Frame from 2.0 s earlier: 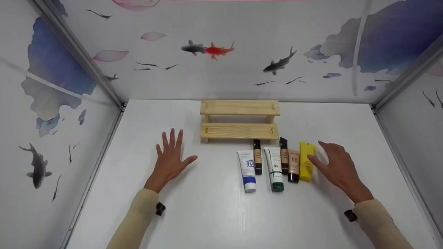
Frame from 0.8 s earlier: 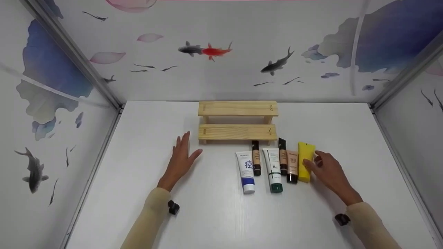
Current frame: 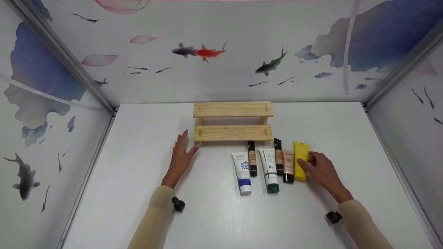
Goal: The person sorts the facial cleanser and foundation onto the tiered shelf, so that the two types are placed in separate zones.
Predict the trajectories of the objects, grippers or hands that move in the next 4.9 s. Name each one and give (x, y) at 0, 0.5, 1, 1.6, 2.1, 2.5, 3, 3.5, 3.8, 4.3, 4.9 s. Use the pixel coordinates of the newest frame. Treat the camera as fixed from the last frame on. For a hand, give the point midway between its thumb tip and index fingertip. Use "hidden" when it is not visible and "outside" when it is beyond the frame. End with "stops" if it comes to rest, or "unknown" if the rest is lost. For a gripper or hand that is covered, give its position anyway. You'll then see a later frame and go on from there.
yellow tube: (301, 161) (301, 161) (301, 161) (301, 161) (300, 161) (301, 161) (301, 160) (303, 160) (306, 157) (310, 147) (309, 135)
right hand: (305, 158) (304, 158) (304, 158) (303, 157) (303, 159) (303, 159) (304, 159) (308, 157) (309, 154) (312, 145) (312, 134)

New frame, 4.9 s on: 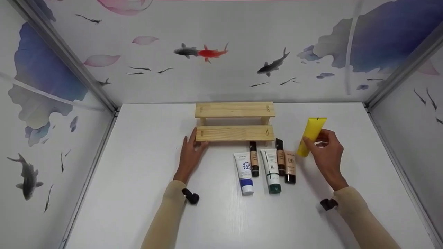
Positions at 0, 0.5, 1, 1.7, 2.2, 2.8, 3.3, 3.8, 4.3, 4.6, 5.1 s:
yellow tube: (311, 136) (303, 130) (294, 123) (285, 113) (280, 107) (270, 103) (258, 101) (247, 99) (240, 98) (235, 100) (228, 100)
right hand: (314, 135) (306, 129) (296, 123) (287, 113) (282, 107) (272, 104) (260, 101) (250, 100) (242, 99) (237, 100) (231, 101)

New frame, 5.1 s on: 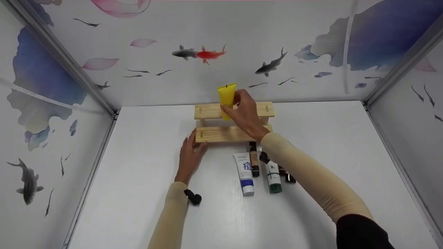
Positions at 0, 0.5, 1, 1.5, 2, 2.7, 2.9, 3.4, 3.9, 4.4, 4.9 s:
yellow tube: (227, 101) (220, 96) (217, 96) (211, 97) (207, 98) stops
right hand: (230, 102) (224, 97) (221, 96) (214, 97) (210, 97) (215, 98) (220, 100) (226, 105) (232, 116) (241, 126) (251, 138)

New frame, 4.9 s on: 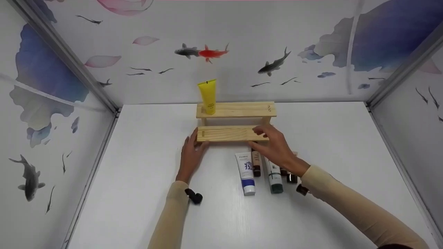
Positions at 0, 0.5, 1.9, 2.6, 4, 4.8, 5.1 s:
right hand: (253, 138) (262, 148) (270, 158) (273, 156) (270, 158) (276, 161) (277, 161)

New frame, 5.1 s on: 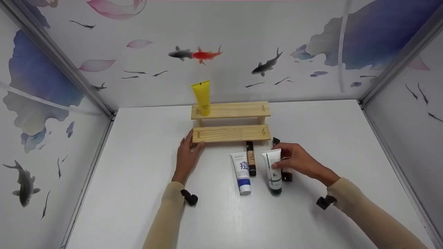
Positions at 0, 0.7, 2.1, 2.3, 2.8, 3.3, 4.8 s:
white tube with green cap: (273, 171) (277, 159) (281, 133) (280, 131) (277, 122) (272, 115) (250, 100)
right hand: (272, 160) (280, 149) (285, 124) (285, 121) (281, 113) (276, 107) (254, 91)

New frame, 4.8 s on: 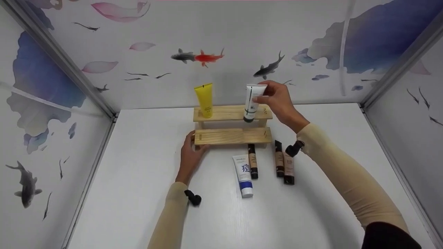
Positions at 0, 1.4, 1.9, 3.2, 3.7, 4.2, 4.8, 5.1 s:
white tube with green cap: (253, 102) (234, 99) stops
right hand: (256, 94) (237, 92) (235, 92) (245, 105) (249, 113) (251, 126) (253, 138) (253, 145)

